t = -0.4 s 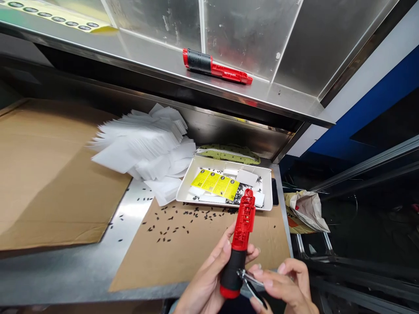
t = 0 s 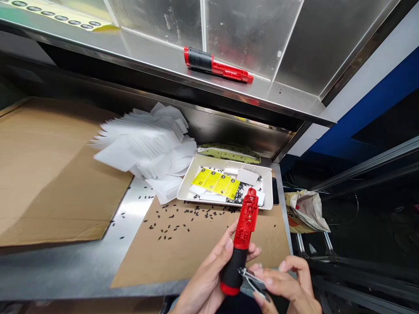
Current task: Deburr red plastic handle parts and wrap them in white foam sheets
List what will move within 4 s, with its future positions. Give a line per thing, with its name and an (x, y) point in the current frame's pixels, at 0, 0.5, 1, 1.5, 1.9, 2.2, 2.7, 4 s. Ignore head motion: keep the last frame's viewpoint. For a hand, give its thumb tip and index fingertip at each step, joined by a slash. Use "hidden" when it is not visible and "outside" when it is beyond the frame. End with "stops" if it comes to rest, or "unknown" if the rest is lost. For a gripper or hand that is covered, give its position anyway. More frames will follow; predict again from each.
red plastic handle with black grip: (241, 242) (242, 245) (243, 245) (242, 244) (243, 244) (244, 244) (245, 244) (231, 248)
metal nail clipper: hidden hidden (255, 284) (257, 284) (267, 277) (275, 272) (269, 272) (269, 226)
white sponge with pink stain: (260, 198) (260, 198) (260, 198) (260, 198) (260, 198) (260, 198) (260, 198) (250, 193)
left hand: (233, 236)/(236, 226) (234, 238)/(235, 229) (235, 239)/(236, 229) (234, 237)/(237, 229) (233, 238)/(235, 232) (235, 237)/(240, 228) (231, 235)/(244, 226) (225, 265)/(224, 247)

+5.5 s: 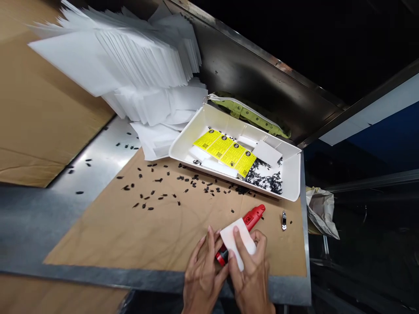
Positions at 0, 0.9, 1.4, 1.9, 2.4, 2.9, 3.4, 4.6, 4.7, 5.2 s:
white sponge with pink stain: (238, 240) (250, 236) (264, 230) (266, 217) (260, 238) (279, 227) (274, 233) (254, 234) (269, 226) (286, 228)
left hand: (231, 251)/(212, 227) (231, 252)/(230, 232) (231, 251)/(229, 232) (229, 251)/(230, 231) (231, 252)/(230, 232) (226, 249)/(228, 225) (229, 245)/(231, 234) (228, 244)/(230, 232) (230, 244)/(230, 232) (244, 233)/(247, 222)
right hand: (244, 233)/(245, 213) (249, 232)/(253, 211) (249, 234)/(252, 214) (248, 230)/(254, 213) (253, 228)/(259, 210) (265, 234)/(268, 216) (262, 235)/(265, 216) (252, 246)/(250, 223) (259, 241)/(258, 221) (266, 243)/(269, 225)

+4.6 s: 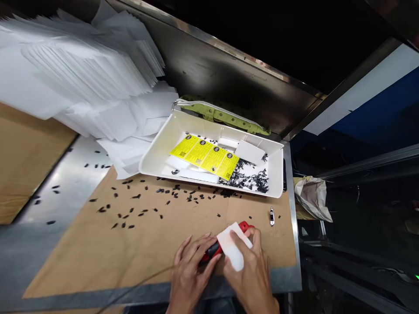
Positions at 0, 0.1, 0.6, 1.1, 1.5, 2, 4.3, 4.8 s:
red plastic handle with black grip: (221, 244) (225, 241) (233, 237) (233, 238) (234, 237) (232, 239) outside outside
white sponge with pink stain: (234, 243) (248, 233) (259, 235) (255, 241) (255, 233) (255, 246) hidden (326, 209)
left hand: (215, 252)/(216, 240) (217, 251)/(217, 239) (231, 238)/(234, 227) (230, 238)/(235, 229) (230, 237)/(235, 229) (230, 238)/(235, 229) outside outside
right hand: (240, 250)/(236, 227) (246, 244)/(245, 224) (254, 245)/(257, 226) (251, 241)/(249, 225) stops

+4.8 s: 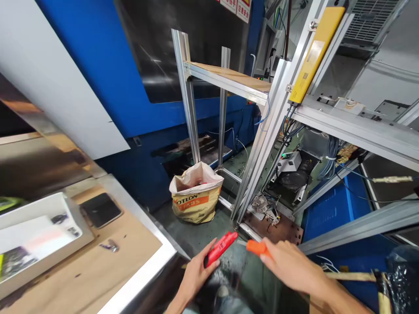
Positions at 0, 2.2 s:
orange air blow gun: (257, 248) (315, 159)
right hand: (262, 266)/(261, 264) (307, 162)/(306, 156)

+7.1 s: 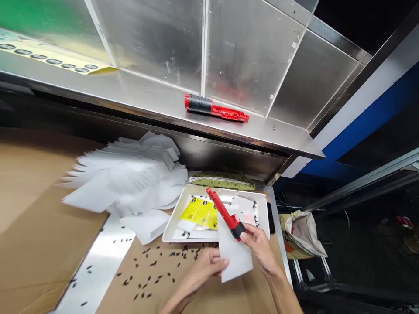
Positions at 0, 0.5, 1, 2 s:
red plastic handle with black grip: (227, 215) (242, 237) (258, 262) (247, 299)
white foam sheet: (234, 251) (231, 224) (241, 224) (231, 285)
left hand: (231, 261)/(233, 263) (233, 222)/(230, 229) (238, 233)/(240, 225) (236, 277)/(243, 274)

